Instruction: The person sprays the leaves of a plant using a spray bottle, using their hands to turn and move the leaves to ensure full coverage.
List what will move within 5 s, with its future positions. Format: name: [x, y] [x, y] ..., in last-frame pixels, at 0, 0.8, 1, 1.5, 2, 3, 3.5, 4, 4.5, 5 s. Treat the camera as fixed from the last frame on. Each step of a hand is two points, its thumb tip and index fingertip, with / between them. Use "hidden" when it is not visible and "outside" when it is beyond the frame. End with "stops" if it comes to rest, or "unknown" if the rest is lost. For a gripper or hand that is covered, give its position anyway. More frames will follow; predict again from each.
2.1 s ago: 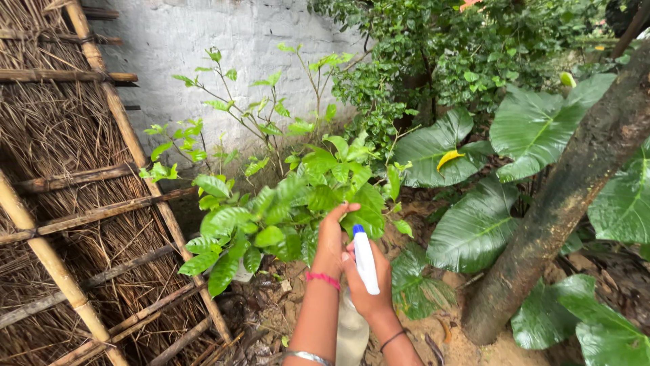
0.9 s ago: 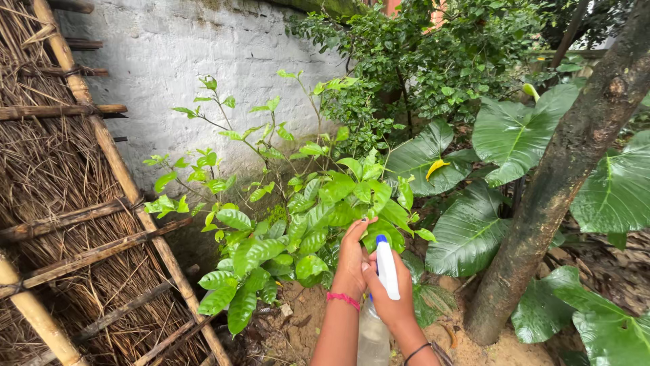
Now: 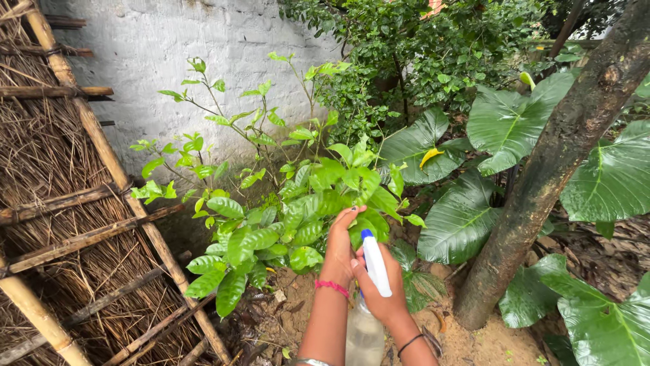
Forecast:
clear spray bottle with white and blue nozzle: [367, 303] [374, 307] [371, 310] [354, 304] [334, 278] [340, 321] [334, 325] [330, 315] [334, 311] [340, 309]
leafy light-green plant: [303, 201] [304, 200] [303, 203] [295, 194] [282, 194] [298, 204] stops
left hand: [354, 210]/[360, 208] [350, 209]/[357, 208] [344, 205]/[357, 206] [293, 232]/[304, 228] [247, 251]/[260, 240] [309, 240]/[317, 244] [299, 247]/[305, 256] [296, 242]/[301, 250] [307, 241]/[313, 248] [313, 246]/[312, 248]
right hand: [354, 263]/[359, 256] [361, 258]/[367, 252] [356, 261]/[363, 252] [337, 266]/[343, 253] [313, 278]/[317, 261] [321, 279]/[323, 269] [314, 285]/[318, 279] [310, 299]/[315, 289] [316, 296]/[321, 287] [323, 295]/[325, 285]

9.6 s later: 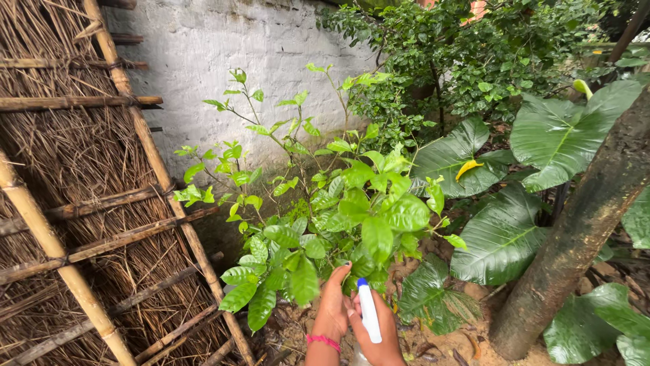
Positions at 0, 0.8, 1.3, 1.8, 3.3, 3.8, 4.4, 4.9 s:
left hand: [347, 266]/[349, 267] [340, 259]/[351, 267] [342, 260]/[349, 263] [340, 259]/[351, 264] [340, 257]/[350, 261] stops
right hand: [351, 314]/[356, 301] [353, 319]/[356, 304] [355, 313]/[357, 302] [352, 314]/[355, 301] [352, 325]/[352, 311] [354, 332]/[355, 314] [353, 327]/[355, 310] [351, 325]/[352, 312]

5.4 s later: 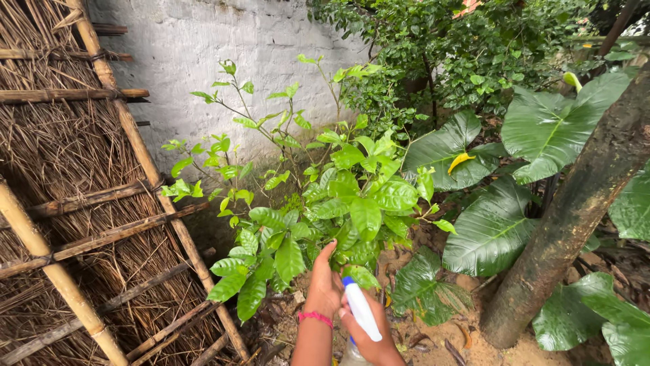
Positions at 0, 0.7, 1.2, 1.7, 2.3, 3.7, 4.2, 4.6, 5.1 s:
clear spray bottle with white and blue nozzle: [359, 320] [363, 298] [361, 289] [362, 299] [357, 316] [364, 330] [373, 326] [383, 318] [382, 317]
leafy light-green plant: [313, 201] [314, 193] [313, 187] [310, 188] [313, 202] stops
left hand: [334, 241]/[344, 244] [323, 206]/[334, 209] [316, 196]/[331, 199] [317, 199]/[326, 205] [325, 232]/[340, 234] [333, 244]/[357, 251] [337, 242]/[354, 242] [342, 245]/[356, 246] [341, 244]/[356, 247]
right hand: [341, 313]/[345, 305] [340, 254]/[345, 244] [333, 239]/[340, 230] [330, 253]/[334, 245] [344, 274]/[345, 273] [345, 313]/[352, 300] [353, 312]/[356, 298] [362, 302]/[365, 290] [360, 302]/[362, 292]

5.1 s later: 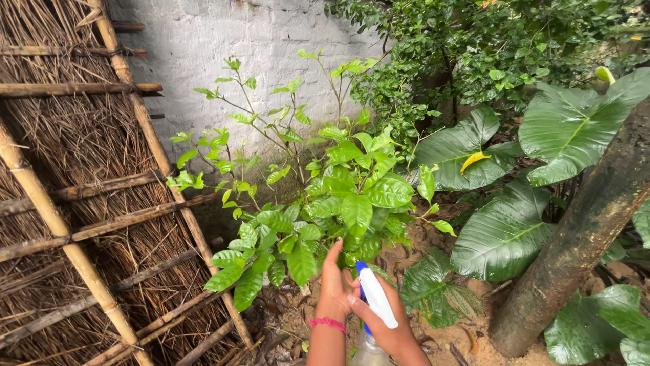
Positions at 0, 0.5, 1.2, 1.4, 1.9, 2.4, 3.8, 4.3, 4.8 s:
clear spray bottle with white and blue nozzle: [373, 315] [368, 314] [359, 315] [363, 316] [363, 317] [360, 316] [362, 319] [363, 323] [362, 327]
right hand: [351, 298]/[355, 288] [351, 293]/[353, 288] [342, 299]/[347, 289] [347, 295]/[351, 286] [346, 294]/[348, 289] [345, 294]/[346, 287] [343, 304]/[348, 299] [348, 305]/[351, 301] [348, 313]/[351, 307]

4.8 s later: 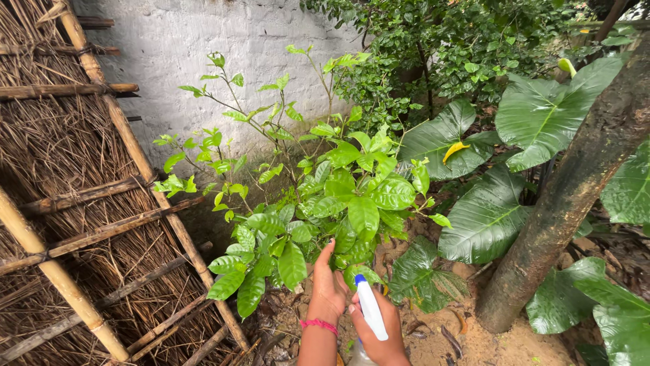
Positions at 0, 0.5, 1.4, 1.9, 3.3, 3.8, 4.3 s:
clear spray bottle with white and blue nozzle: [367, 320] [362, 320] [372, 298] [398, 269] [389, 276] [375, 285] [371, 291]
leafy light-green plant: [310, 199] [307, 199] [303, 194] [296, 182] [307, 192] stops
left hand: [331, 242]/[346, 240] [327, 242]/[342, 242] [318, 242]/[321, 232] [339, 212]/[322, 219] [347, 212]/[364, 209] [344, 221]/[357, 216] [340, 229]/[353, 224]
right hand: [352, 308]/[354, 302] [346, 308]/[349, 296] [353, 290]/[355, 275] [380, 258]/[382, 249] [370, 238]/[368, 228] [361, 244]/[364, 233] [359, 253]/[362, 247]

